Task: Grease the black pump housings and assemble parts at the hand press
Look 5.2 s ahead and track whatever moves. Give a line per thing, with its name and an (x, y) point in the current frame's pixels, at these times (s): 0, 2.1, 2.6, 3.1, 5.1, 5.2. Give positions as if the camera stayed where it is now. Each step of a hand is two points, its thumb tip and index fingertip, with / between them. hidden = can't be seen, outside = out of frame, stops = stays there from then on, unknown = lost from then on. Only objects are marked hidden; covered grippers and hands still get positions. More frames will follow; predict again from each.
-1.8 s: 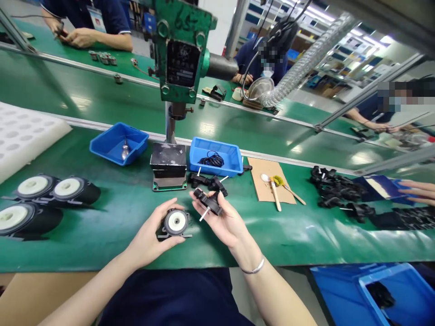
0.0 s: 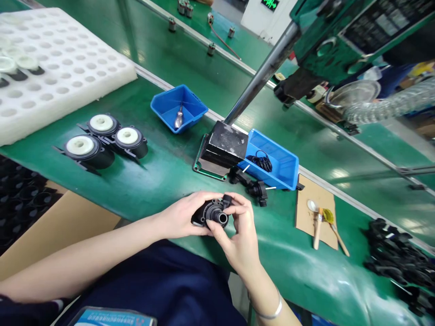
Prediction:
black pump housing with white rotor: (206, 216) (248, 133) (245, 133) (245, 133) hidden (218, 224)
black pump cover with white shaft: (217, 213) (259, 118) (258, 117) (260, 118) hidden (211, 222)
left hand: (213, 230)/(222, 198) (258, 144)/(252, 112) stops

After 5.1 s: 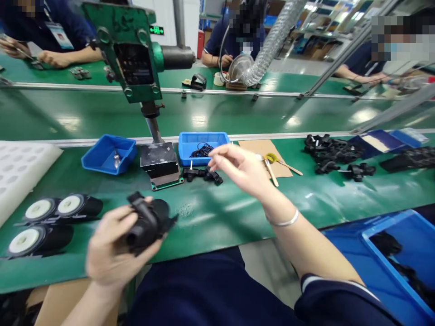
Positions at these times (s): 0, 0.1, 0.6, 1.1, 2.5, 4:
black pump housing with white rotor: hidden (175, 219) (177, 218) (175, 220) (173, 221) (368, 186)
black pump cover with white shaft: hidden (168, 221) (182, 211) (181, 213) (181, 212) (399, 186)
right hand: (213, 158)/(209, 156) (197, 186)/(192, 173) (176, 220)/(175, 190) (177, 222)/(175, 192) (175, 222)/(175, 194) (373, 187)/(404, 182)

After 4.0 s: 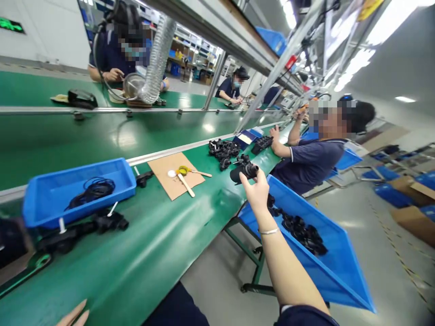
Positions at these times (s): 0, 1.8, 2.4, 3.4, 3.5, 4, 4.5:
black pump cover with white shaft: (110, 222) (110, 222) (103, 210) (71, 262) (69, 263) (64, 263) outside
right hand: (241, 175)/(252, 166) (211, 171)/(208, 160) (108, 220)/(97, 221) (49, 258)/(43, 262) (48, 254)/(46, 263) (48, 253)/(27, 270) outside

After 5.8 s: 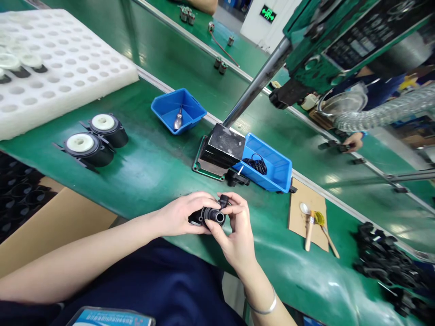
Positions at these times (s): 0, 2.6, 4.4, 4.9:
black pump housing with white rotor: (203, 216) (244, 133) (246, 132) (233, 165)
black pump cover with white shaft: (215, 214) (253, 119) (257, 117) (242, 156)
left hand: (210, 230)/(219, 209) (252, 146)/(247, 114) (250, 144)/(251, 114) unknown

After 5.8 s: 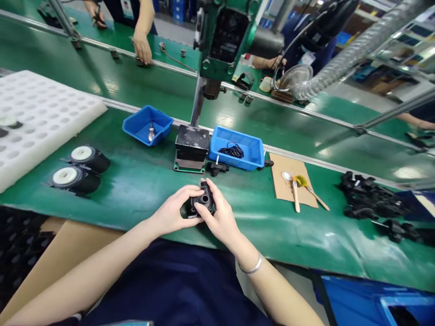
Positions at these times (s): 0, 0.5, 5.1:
black pump housing with white rotor: (196, 205) (195, 205) outside
black pump cover with white shaft: (204, 199) (203, 200) (405, 238)

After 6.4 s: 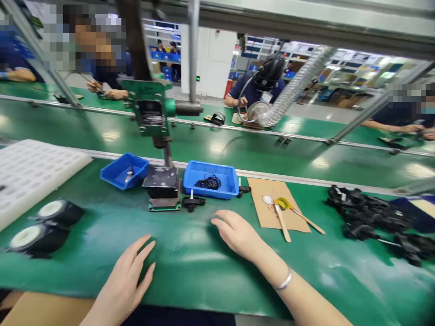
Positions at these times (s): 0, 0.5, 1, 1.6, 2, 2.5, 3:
black pump housing with white rotor: (37, 239) (27, 238) (132, 240) (154, 242) stops
black pump cover with white shaft: (193, 202) (184, 198) (198, 217) (196, 217) (195, 218) (188, 215) (163, 226)
left hand: (148, 263)/(153, 244) (58, 237)/outside (145, 253)/(140, 222) (161, 255)/(159, 222) (161, 255)/(159, 222) (161, 257)/(158, 222) (161, 258)/(156, 219)
right hand: (223, 226)/(215, 221) (190, 211)/(179, 210) (197, 210)/(190, 208) (196, 207)/(183, 207) (196, 207)/(187, 206) (187, 207)/(181, 207) (150, 222)/(156, 220)

